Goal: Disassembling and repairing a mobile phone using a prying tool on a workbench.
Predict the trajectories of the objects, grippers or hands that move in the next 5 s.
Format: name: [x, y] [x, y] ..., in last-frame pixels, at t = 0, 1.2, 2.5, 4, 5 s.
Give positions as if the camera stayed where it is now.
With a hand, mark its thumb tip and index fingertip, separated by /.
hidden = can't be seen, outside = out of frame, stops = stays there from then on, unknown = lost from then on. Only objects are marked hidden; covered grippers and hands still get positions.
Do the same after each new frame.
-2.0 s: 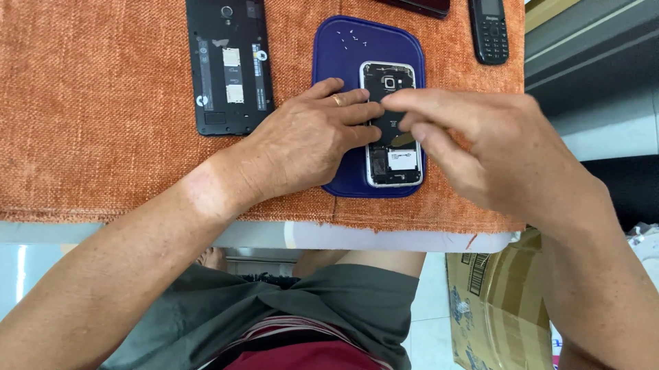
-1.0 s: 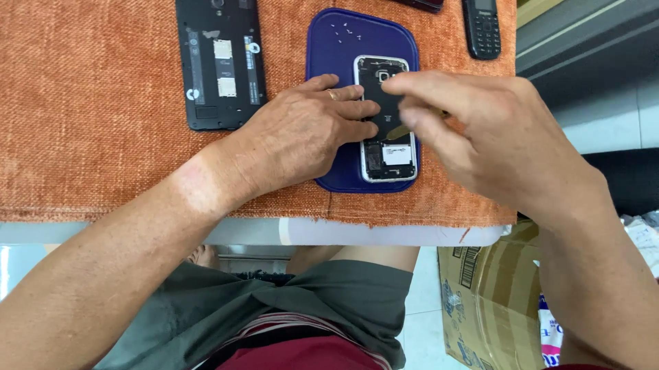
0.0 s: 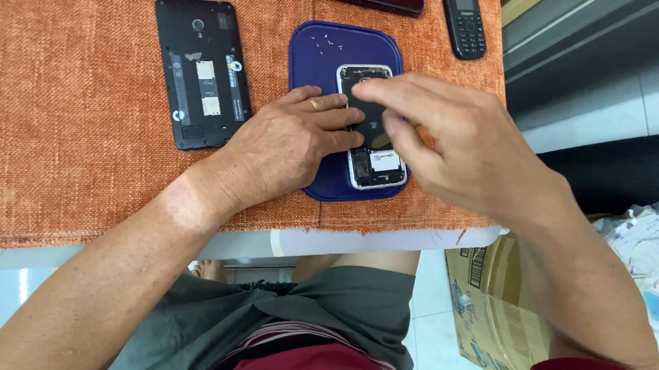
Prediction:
right hand: [391, 126]/[353, 94] [398, 137]/[361, 100] [386, 127]/[362, 91] [391, 121]/[357, 85] [384, 123]/[358, 80]

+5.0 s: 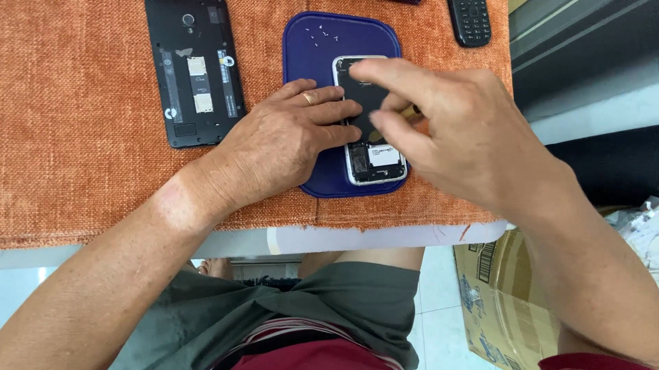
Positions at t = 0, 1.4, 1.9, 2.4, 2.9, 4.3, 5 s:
small brass screwdriver: [396, 123] [407, 121] [409, 117] [419, 116] hidden [418, 103] [410, 105]
right hand: [379, 116]/[350, 71] [389, 112]/[375, 63] [398, 114]/[389, 63] [396, 100]/[396, 57] [402, 116]/[386, 63] [392, 99]/[369, 72] [387, 99]/[365, 63]

